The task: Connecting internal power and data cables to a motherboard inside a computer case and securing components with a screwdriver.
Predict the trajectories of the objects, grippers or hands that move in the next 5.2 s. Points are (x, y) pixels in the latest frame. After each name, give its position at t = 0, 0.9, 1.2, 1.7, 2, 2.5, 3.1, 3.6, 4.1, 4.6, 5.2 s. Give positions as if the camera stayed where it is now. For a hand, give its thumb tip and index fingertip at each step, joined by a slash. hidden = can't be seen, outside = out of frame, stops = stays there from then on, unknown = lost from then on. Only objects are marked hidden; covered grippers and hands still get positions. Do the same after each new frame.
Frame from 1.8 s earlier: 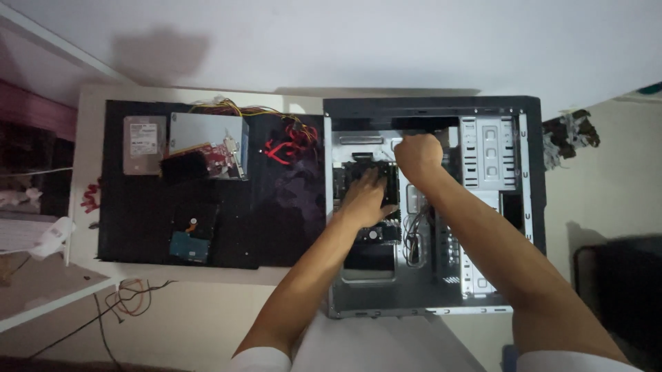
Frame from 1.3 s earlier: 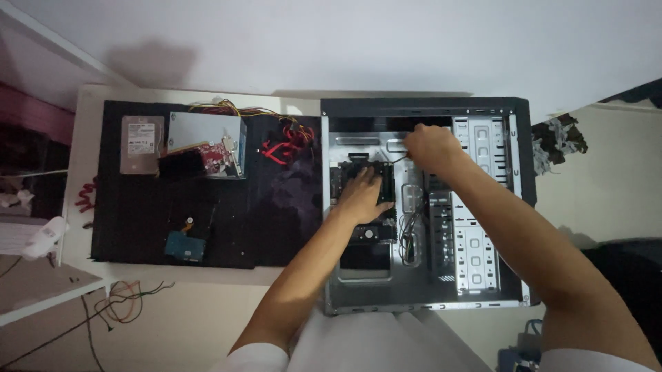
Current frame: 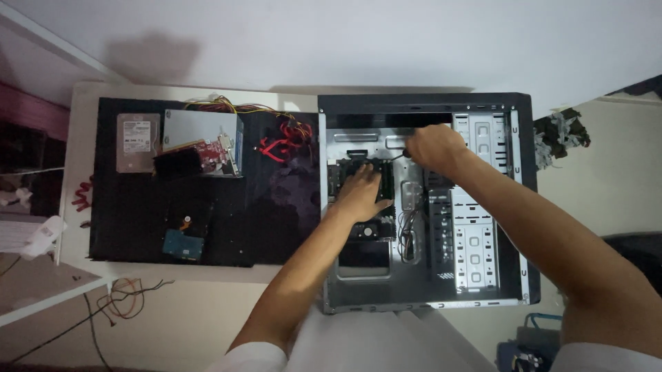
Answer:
black-handled screwdriver: (409, 152) (411, 150) (410, 152) (418, 155) (449, 166) (521, 264) (500, 240) (500, 277) stops
left hand: (390, 203)/(379, 175) (392, 202)/(380, 173) (392, 202)/(380, 174) (390, 203)/(379, 174) (392, 194)/(382, 164) (403, 188)/(395, 155) (370, 203)/(361, 197) (212, 230)/(216, 239) (238, 241)/(228, 231) (233, 235)/(230, 231) (229, 231)/(229, 231)
right hand: (423, 153)/(427, 157) (419, 155)/(428, 155) (416, 156)/(425, 155) (424, 161)/(431, 159) (451, 179)/(460, 170) (517, 279)/(507, 274) (502, 259)/(516, 260) (543, 281)/(525, 269) (546, 278)/(526, 280) stops

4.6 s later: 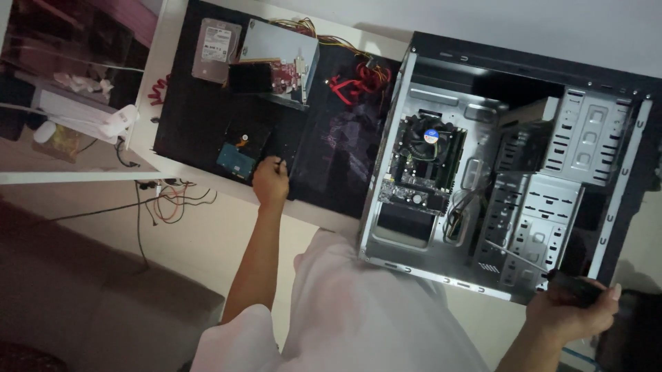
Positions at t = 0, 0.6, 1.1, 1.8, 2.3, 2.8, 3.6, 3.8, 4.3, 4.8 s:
black-handled screwdriver: (553, 276) (551, 275) (549, 273) (526, 259) (515, 271) (513, 269) (505, 265) (505, 262) (503, 254) (506, 255)
small metal screw: (280, 163) (281, 158) (320, 159) (370, 175) (445, 231) (443, 228) (437, 225) (437, 219) (442, 214) (450, 217)
left hand: (281, 164)/(279, 160) (281, 157)/(281, 158) (313, 164)/(322, 159) (369, 174)/(371, 192) (441, 219)/(446, 230) (439, 218)/(444, 229) (434, 219)/(436, 227) (435, 213)/(435, 221) (438, 212)/(439, 210) (445, 215)/(445, 208)
right hand: (617, 294)/(587, 288) (610, 292)/(588, 286) (606, 287)/(584, 286) (572, 282)/(558, 267) (562, 295)/(547, 277) (561, 290)/(546, 272) (558, 283)/(537, 271) (550, 281)/(535, 269) (544, 269)/(528, 261) (553, 272)/(531, 264)

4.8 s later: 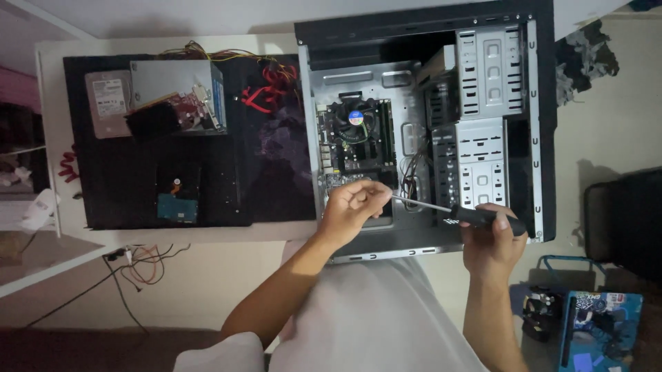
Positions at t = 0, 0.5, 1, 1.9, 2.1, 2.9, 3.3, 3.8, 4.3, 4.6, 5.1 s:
black-handled screwdriver: (457, 212) (466, 206) (447, 176) (427, 166) (427, 165) (424, 174) (424, 171) (417, 164) stops
small metal screw: (392, 196) (416, 188) (404, 171) (397, 168) (398, 168) (394, 171) hidden hidden hidden hidden hidden
left hand: (387, 197)/(386, 189) (395, 163)/(398, 146) (384, 139)/(370, 105) (374, 143)/(371, 104) (376, 144)/(372, 104) (381, 144)/(373, 104) stops
right hand: (502, 215)/(482, 212) (488, 202)/(482, 206) (441, 169)/(449, 172) (413, 163)/(425, 160) (413, 163)/(425, 160) (428, 189)/(431, 170) (414, 178)/(431, 162) (417, 173)/(427, 159) stops

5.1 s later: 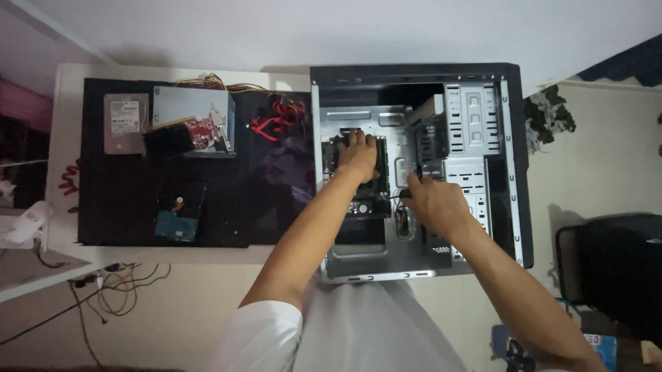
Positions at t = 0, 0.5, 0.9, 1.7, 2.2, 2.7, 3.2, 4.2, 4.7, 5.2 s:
right hand: (407, 204)/(416, 190) (414, 201)/(406, 190) (405, 204)/(408, 193) (416, 203)/(422, 189) (410, 207)/(421, 193) (415, 204)/(429, 191) (411, 205)/(428, 192) (416, 210)/(429, 193) (420, 205)/(427, 193) (422, 202)/(430, 192)

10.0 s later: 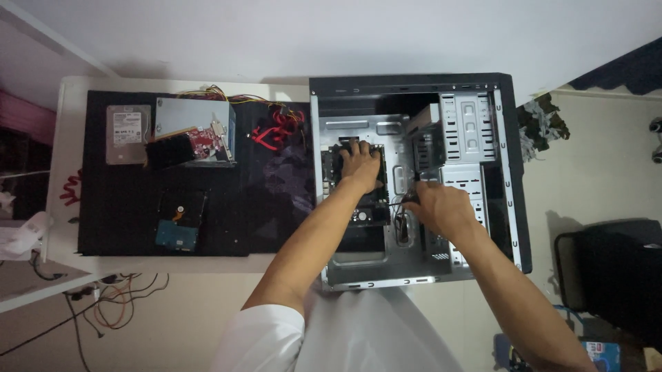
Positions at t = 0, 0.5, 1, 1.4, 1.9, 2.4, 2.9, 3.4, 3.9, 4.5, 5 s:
right hand: (409, 208)/(424, 197) (417, 207)/(424, 191) (416, 207)/(425, 193) (410, 211)/(424, 198) (416, 206)/(422, 199) (414, 205)/(416, 213) (416, 202)/(418, 209) (416, 206)/(416, 214) (414, 201)/(416, 210) (413, 210)/(414, 215) (414, 210)/(412, 217)

